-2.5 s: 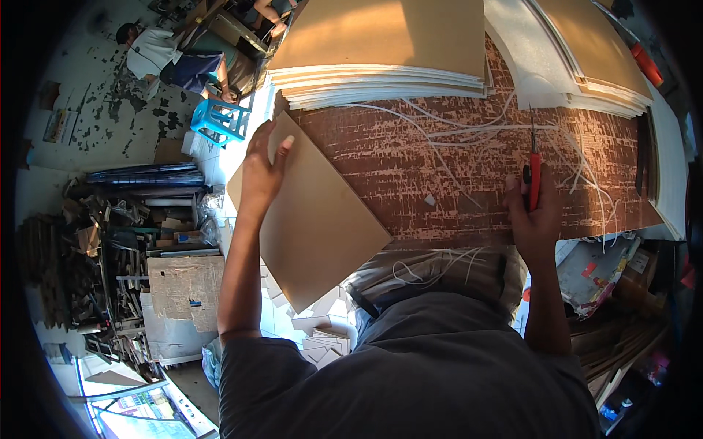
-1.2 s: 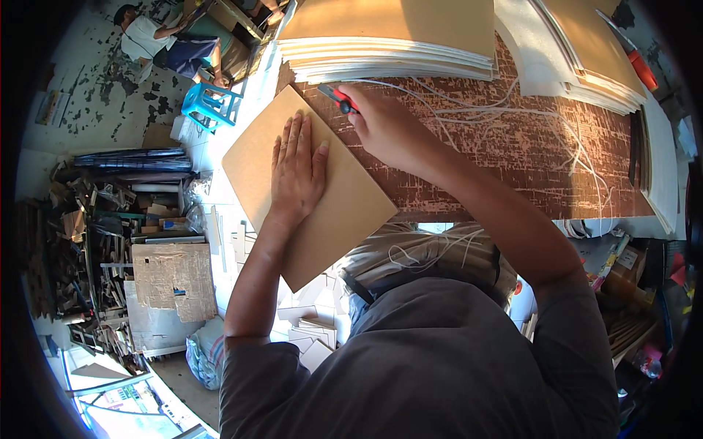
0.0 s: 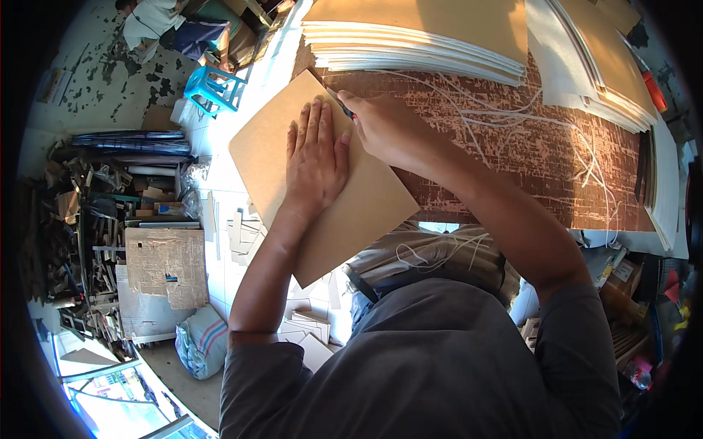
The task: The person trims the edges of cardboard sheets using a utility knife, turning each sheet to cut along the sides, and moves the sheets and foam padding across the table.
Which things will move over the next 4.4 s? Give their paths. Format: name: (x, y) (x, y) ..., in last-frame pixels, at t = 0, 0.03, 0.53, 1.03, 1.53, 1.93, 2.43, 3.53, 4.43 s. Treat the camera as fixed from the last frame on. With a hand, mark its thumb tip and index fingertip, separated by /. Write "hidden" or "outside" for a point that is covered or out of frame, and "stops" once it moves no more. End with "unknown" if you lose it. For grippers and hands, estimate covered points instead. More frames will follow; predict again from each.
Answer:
red utility knife: (346, 108) (347, 108) (360, 122) (372, 140) (379, 151) (381, 153) (391, 167) (407, 190) (427, 215)
right hand: (355, 114)/(342, 89) (356, 116)/(343, 91) (369, 133)/(356, 106) (382, 150)/(367, 119) (395, 166)/(380, 135) (401, 171)/(382, 132) (408, 188)/(390, 146) (427, 215)/(410, 167) (454, 260)/(434, 206)

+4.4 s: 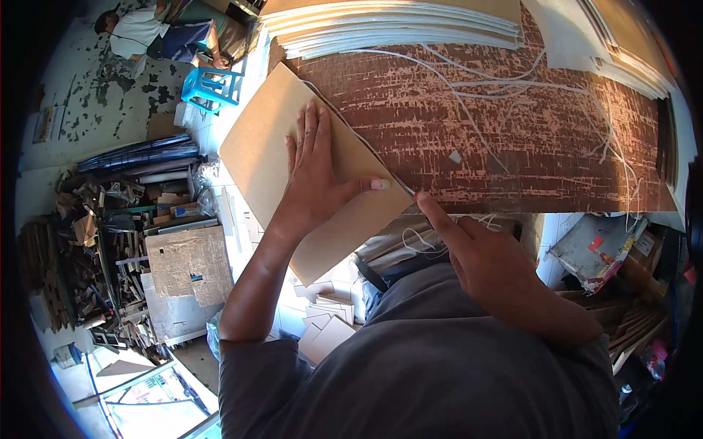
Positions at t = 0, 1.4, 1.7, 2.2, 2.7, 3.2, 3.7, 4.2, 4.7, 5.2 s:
red utility knife: (423, 205) (433, 222) (434, 226) (479, 219) (497, 222) (511, 218) (514, 221) (515, 218) (502, 220) (491, 207)
thin white foam trimming: (358, 136) (358, 136) (358, 136) (358, 136) (365, 136) (392, 105) hidden hidden hidden hidden
right hand: (456, 252)/(429, 196) (467, 280)/(445, 224) (468, 283)/(446, 229) (492, 259)/(492, 207) (504, 256)/(509, 205) (512, 252)/(521, 202) (515, 255)/(526, 208) (516, 247)/(526, 199) (505, 251)/(511, 203) (498, 239)/(500, 189)

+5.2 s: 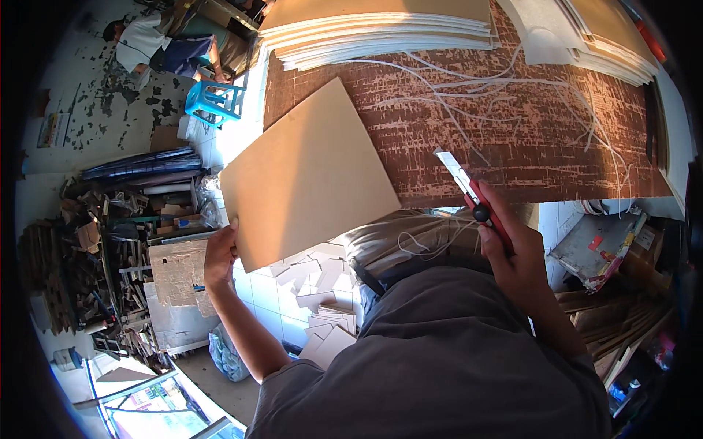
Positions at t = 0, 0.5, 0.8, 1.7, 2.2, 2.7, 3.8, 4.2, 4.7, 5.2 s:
red utility knife: (477, 201) (479, 204) (491, 208) (376, 106) (356, 97) (352, 97) (349, 96) (349, 97) (354, 104) (382, 133)
left hand: (233, 220)/(244, 228) (241, 170)/(228, 156) (335, 117)/(318, 87) (350, 116)/(328, 84) (354, 116)/(331, 85) unknown
right hand: (487, 232)/(485, 183) (486, 236)/(488, 187) (493, 240)/(499, 193) (393, 130)/(381, 86) (372, 115)/(361, 82) (371, 119)/(360, 82) (366, 116)/(355, 82) (365, 117)/(354, 83) (382, 132)/(359, 92) (407, 152)/(387, 108)

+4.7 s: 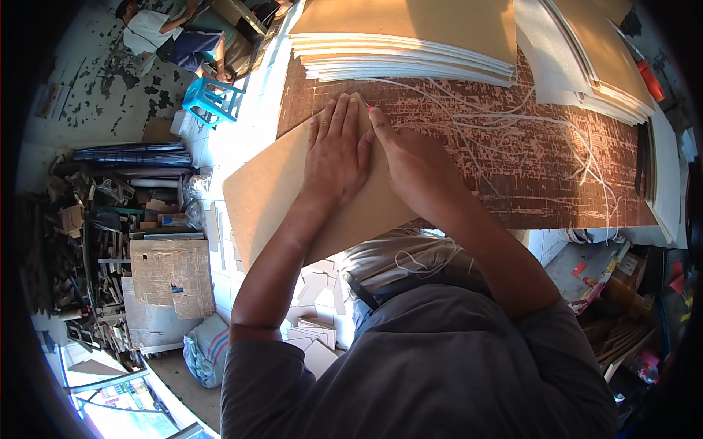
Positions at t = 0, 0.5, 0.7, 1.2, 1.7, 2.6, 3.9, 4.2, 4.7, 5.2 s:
foam-backed cardboard sheet: (319, 184) (319, 186) (323, 184) (322, 184) (319, 185) (260, 160) (333, 268) (392, 156) (679, 170) (669, 172)
red utility knife: (376, 121) (404, 153) (461, 142) (495, 152) (500, 153) (488, 155) (489, 147) stops
left hand: (369, 134)/(350, 99) (366, 133)/(350, 99) (365, 132)/(348, 99) (347, 141)/(319, 97) (228, 207)/(232, 210) (167, 271)/(174, 211) (181, 207)/(187, 207) (217, 177)/(231, 140) (277, 168)/(305, 136) (344, 350)/(450, 305)
right hand: (398, 152)/(381, 110) (423, 174)/(411, 130) (472, 171)/(470, 125) (502, 183)/(502, 141) (506, 182)/(507, 142) (498, 182)/(501, 140) (446, 252)/(405, 240) (560, 230)/(542, 186) (677, 229)/(678, 217) (669, 216)/(663, 216)

